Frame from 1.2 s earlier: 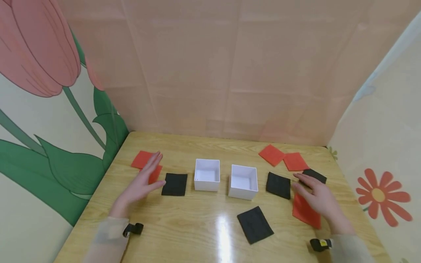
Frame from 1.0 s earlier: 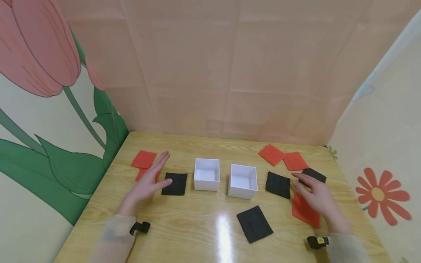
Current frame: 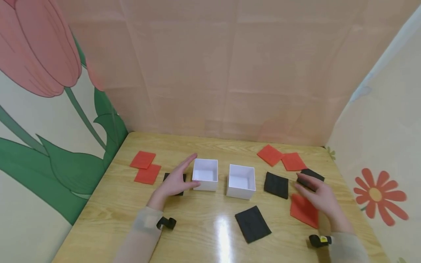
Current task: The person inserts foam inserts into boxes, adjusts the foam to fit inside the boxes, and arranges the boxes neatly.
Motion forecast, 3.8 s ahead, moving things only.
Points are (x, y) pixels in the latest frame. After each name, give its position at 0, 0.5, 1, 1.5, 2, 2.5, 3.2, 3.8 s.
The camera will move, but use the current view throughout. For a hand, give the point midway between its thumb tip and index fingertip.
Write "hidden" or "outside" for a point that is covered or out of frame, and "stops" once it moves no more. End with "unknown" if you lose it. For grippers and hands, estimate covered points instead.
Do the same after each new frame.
black foam square: (311, 178) (311, 178) (311, 178) (311, 180) (310, 179) (309, 180) (314, 179) (307, 169)
right hand: (305, 180) (311, 180) (315, 181) (320, 179) (320, 180) (320, 182) (325, 181) (317, 172)

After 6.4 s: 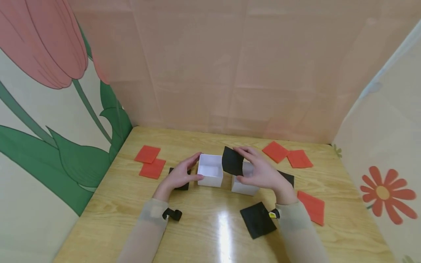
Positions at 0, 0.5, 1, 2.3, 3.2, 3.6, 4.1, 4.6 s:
black foam square: (232, 161) (219, 165) (211, 165) (210, 165) (210, 165) (209, 163) stops
right hand: (242, 163) (228, 166) (219, 165) (219, 165) (225, 166) (213, 163) (209, 162) (209, 163)

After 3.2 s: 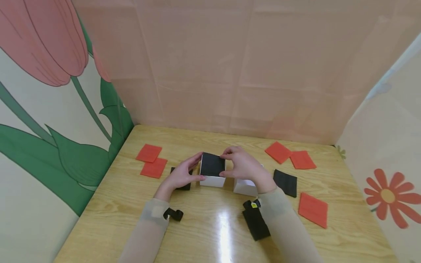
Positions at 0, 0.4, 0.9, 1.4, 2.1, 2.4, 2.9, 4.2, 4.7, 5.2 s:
right hand: (228, 167) (216, 164) (212, 162) (211, 163) (213, 165) (223, 165) (226, 168) (213, 168) (220, 171) (221, 171)

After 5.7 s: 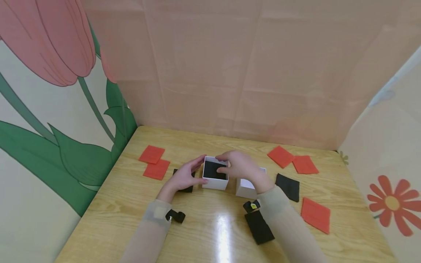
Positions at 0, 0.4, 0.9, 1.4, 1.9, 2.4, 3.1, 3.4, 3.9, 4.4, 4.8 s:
black foam square: (259, 227) (259, 227) (259, 227) (259, 227) (259, 227) (265, 227) (264, 224) (266, 223) (269, 217) (267, 210) (264, 196)
right hand: (224, 165) (242, 164) (271, 188) (276, 209) (273, 220) (272, 224) (270, 223) (272, 222) (277, 216) (277, 208) (272, 194)

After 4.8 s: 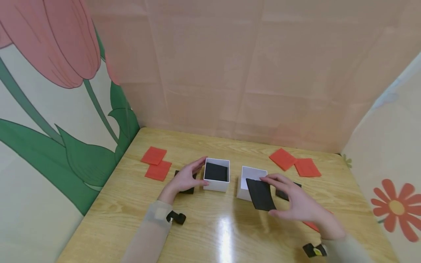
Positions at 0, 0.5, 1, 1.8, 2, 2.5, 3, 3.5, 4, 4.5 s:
black foam square: (261, 194) (252, 181) (238, 176) (218, 170) stops
right hand: (273, 196) (264, 183) (249, 178) (229, 170) (229, 170) (228, 170) (233, 170) stops

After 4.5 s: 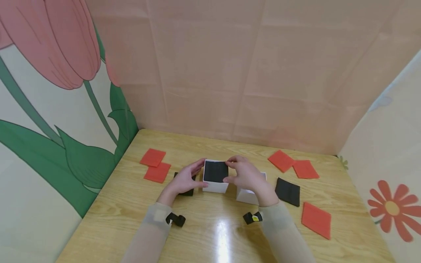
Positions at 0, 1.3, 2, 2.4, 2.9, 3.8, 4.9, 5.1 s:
right hand: (232, 172) (217, 172) (217, 173) (221, 172) (227, 174) (218, 172) (215, 175) (215, 175)

